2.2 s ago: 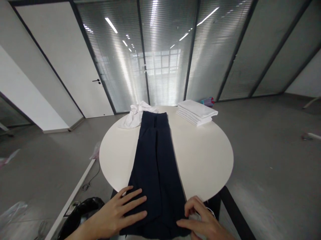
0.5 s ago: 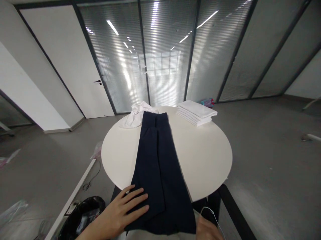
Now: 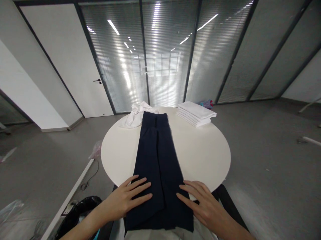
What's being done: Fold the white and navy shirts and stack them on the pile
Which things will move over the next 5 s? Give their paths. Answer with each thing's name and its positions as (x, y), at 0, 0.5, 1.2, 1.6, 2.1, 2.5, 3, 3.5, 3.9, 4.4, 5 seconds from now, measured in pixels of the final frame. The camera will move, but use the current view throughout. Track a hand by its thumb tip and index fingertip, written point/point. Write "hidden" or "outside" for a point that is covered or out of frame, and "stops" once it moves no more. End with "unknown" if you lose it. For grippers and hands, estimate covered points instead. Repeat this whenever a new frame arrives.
navy shirt: (157, 171) (158, 170) (157, 144) (157, 144) (156, 143) (157, 142) (157, 142) (158, 149) (157, 153) (158, 148) (158, 149)
left hand: (132, 197)/(152, 196) (135, 218)/(160, 205) (140, 153)/(138, 142) (139, 159)/(138, 146) (154, 161)/(156, 149) (154, 160)/(155, 147) (157, 158)/(157, 147) (157, 127)/(159, 125) (149, 118)/(152, 112) (149, 110)/(150, 108) (147, 133)/(149, 130)
right hand: (197, 200)/(177, 194) (192, 205)/(166, 196) (176, 153)/(174, 144) (177, 157)/(174, 146) (157, 169)/(156, 153) (156, 172)/(156, 154) (160, 169)/(157, 156) (162, 125)/(161, 126) (162, 120)/(161, 115) (163, 110)/(163, 106) (167, 132)/(164, 131)

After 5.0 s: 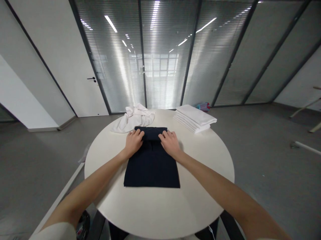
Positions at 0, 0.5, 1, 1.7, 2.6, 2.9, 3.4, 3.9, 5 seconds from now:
navy shirt: (152, 159) (152, 157) (152, 158) (151, 152) (148, 160) (148, 162) (153, 168) (150, 164) (163, 139)
left hand: (141, 140)/(143, 136) (148, 142)/(150, 136) (150, 144)/(157, 143) (167, 161)/(171, 151) (155, 182)/(159, 178) (133, 222)/(149, 201) (152, 182)/(156, 158) (135, 184)/(146, 178) (145, 143)/(142, 133)
right hand: (162, 140)/(160, 138) (159, 136)/(160, 138) (150, 132)/(152, 129) (153, 136)/(151, 135) (162, 168)/(159, 170) (160, 179)/(162, 174) (156, 155)/(155, 145) (161, 148)/(163, 146) (176, 125)/(173, 109)

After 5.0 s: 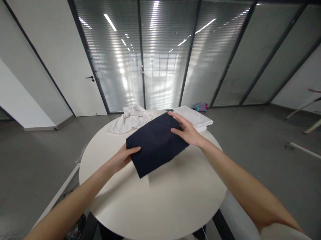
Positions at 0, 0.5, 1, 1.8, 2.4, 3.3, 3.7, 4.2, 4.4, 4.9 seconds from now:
navy shirt: (157, 143) (184, 117) (188, 113) (197, 117) stops
white shirt: (131, 119) (131, 119) (131, 119) (131, 119) (138, 143) (150, 157) (151, 165) (150, 163) (144, 156) (149, 158)
left hand: (140, 146)/(138, 135) (147, 145)/(147, 143) (149, 147)/(150, 146) (136, 136)/(136, 131) (133, 140)/(134, 138) unknown

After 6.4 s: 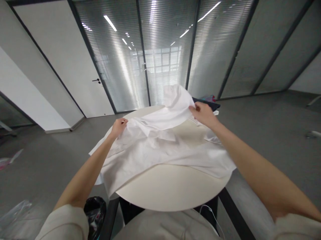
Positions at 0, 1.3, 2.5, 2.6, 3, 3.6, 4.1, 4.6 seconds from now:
white shirt: (155, 145) (149, 149) (157, 175) (158, 176) (157, 177) (154, 156) (156, 168) (149, 166)
right hand: (188, 108)/(192, 110) (194, 139)/(194, 141) (165, 145)/(161, 143) (165, 146)/(161, 144) (167, 144)/(162, 136) (152, 119)/(165, 85) (160, 130)/(162, 122) (163, 132)/(165, 126)

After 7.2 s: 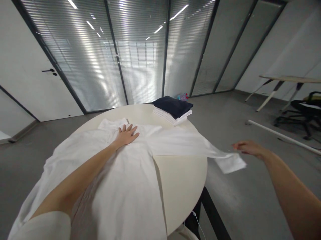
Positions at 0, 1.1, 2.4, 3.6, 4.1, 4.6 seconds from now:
white shirt: (123, 177) (127, 179) (127, 172) (133, 180) (131, 181) (128, 182)
left hand: (139, 134)/(137, 127) (108, 136)/(106, 129) (80, 135)/(79, 133) (42, 237)/(22, 224) unknown
right hand: (234, 132)/(233, 142) (121, 128)/(124, 123) (134, 130)/(137, 123) (193, 140)/(191, 134) unknown

